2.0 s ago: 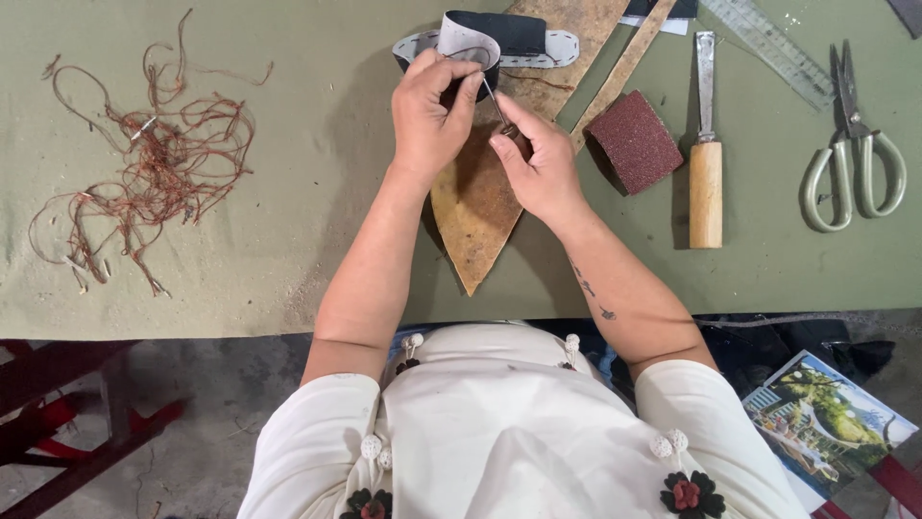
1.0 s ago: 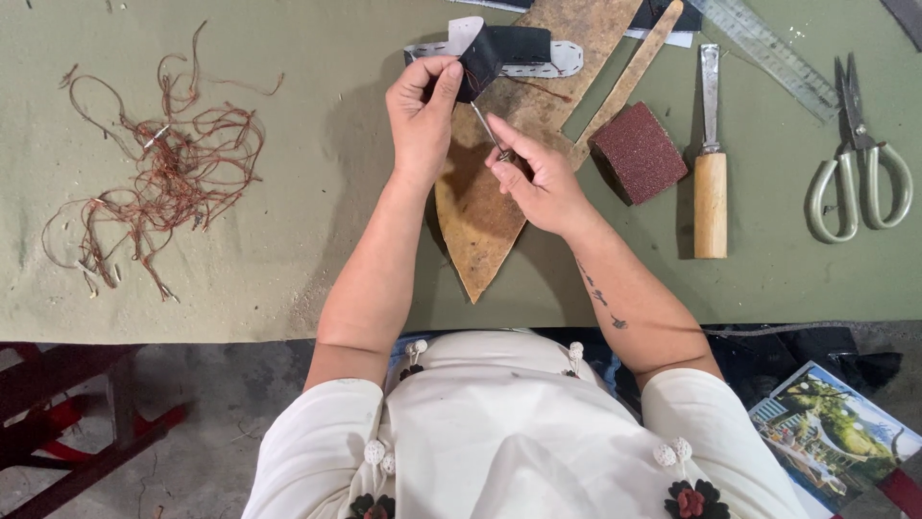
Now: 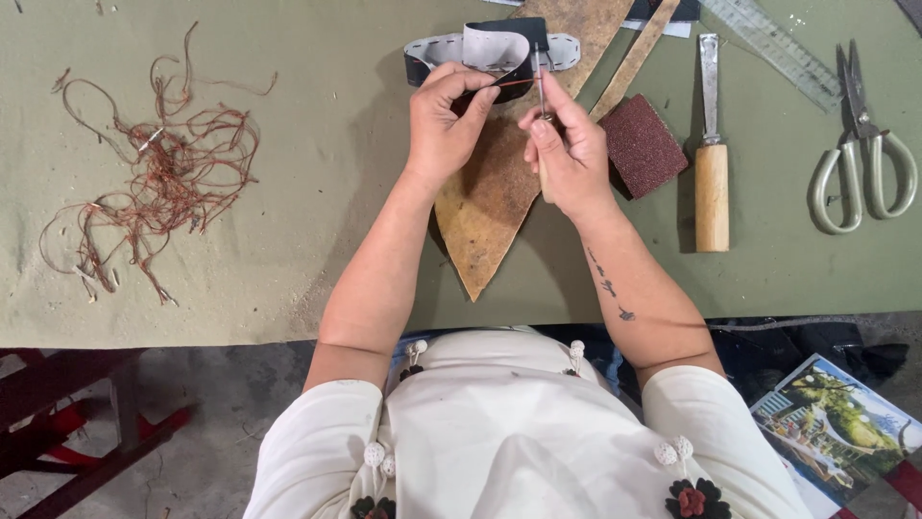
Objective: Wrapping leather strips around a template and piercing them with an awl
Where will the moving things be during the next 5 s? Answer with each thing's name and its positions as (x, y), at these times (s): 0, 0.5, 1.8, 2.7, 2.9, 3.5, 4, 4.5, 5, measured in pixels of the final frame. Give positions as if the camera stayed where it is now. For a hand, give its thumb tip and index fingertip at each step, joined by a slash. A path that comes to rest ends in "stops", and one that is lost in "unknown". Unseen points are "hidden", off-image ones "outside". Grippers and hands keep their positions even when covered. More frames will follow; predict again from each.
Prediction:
black and white stitched leather strip: (490, 50) (484, 44) (498, 48) (496, 104) (498, 98) (542, 86) (544, 86) (552, 73) (519, 56)
wooden-handled awl: (545, 121) (648, 99) (631, 103) (556, 140) (541, 151) (613, 127) (617, 120) (642, 111) (601, 123)
left hand: (495, 86)/(495, 84) (472, 72)/(474, 67) (462, 96)/(489, 94) (492, 139)/(480, 137) (484, 145)/(482, 134) (485, 118)/(474, 122) (512, 125)/(521, 80) (408, 79)/(421, 54) (532, 130)/(547, 86)
right hand: (533, 124)/(544, 74) (662, 70)/(688, 24) (606, 85)/(627, 43) (528, 139)/(546, 69) (514, 146)/(523, 89) (577, 104)/(594, 111) (584, 99)/(598, 95) (613, 80)/(632, 73) (562, 103)/(576, 89)

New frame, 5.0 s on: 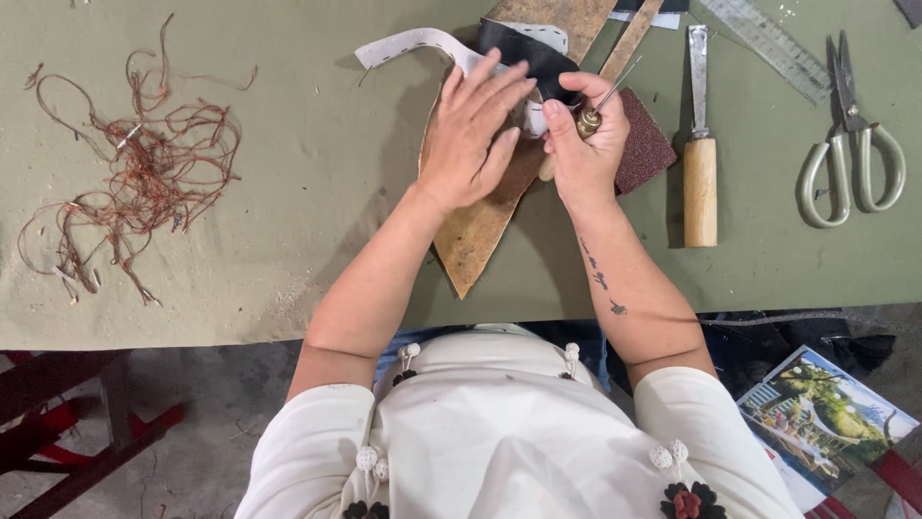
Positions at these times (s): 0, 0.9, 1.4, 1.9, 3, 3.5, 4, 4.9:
black and white stitched leather strip: (504, 52) (529, 86) (501, 67) (490, 71) stops
wooden-handled awl: (588, 120) (619, 111) (579, 93) (507, 130) (500, 137) (499, 138) (499, 140) (493, 147)
left hand: (518, 128)/(533, 82) (514, 119)/(510, 122) (473, 89)/(480, 84) (457, 81)/(469, 77) (455, 81)/(469, 73) (454, 82)/(470, 73) (465, 80)/(471, 79) (467, 86)/(465, 85)
right hand: (548, 99)/(563, 86) (589, 83)/(612, 64) (544, 93)/(568, 53) (502, 143)/(502, 88) (494, 148)/(489, 100) (495, 150)/(486, 100) (495, 152)/(486, 102) (487, 157)/(485, 106)

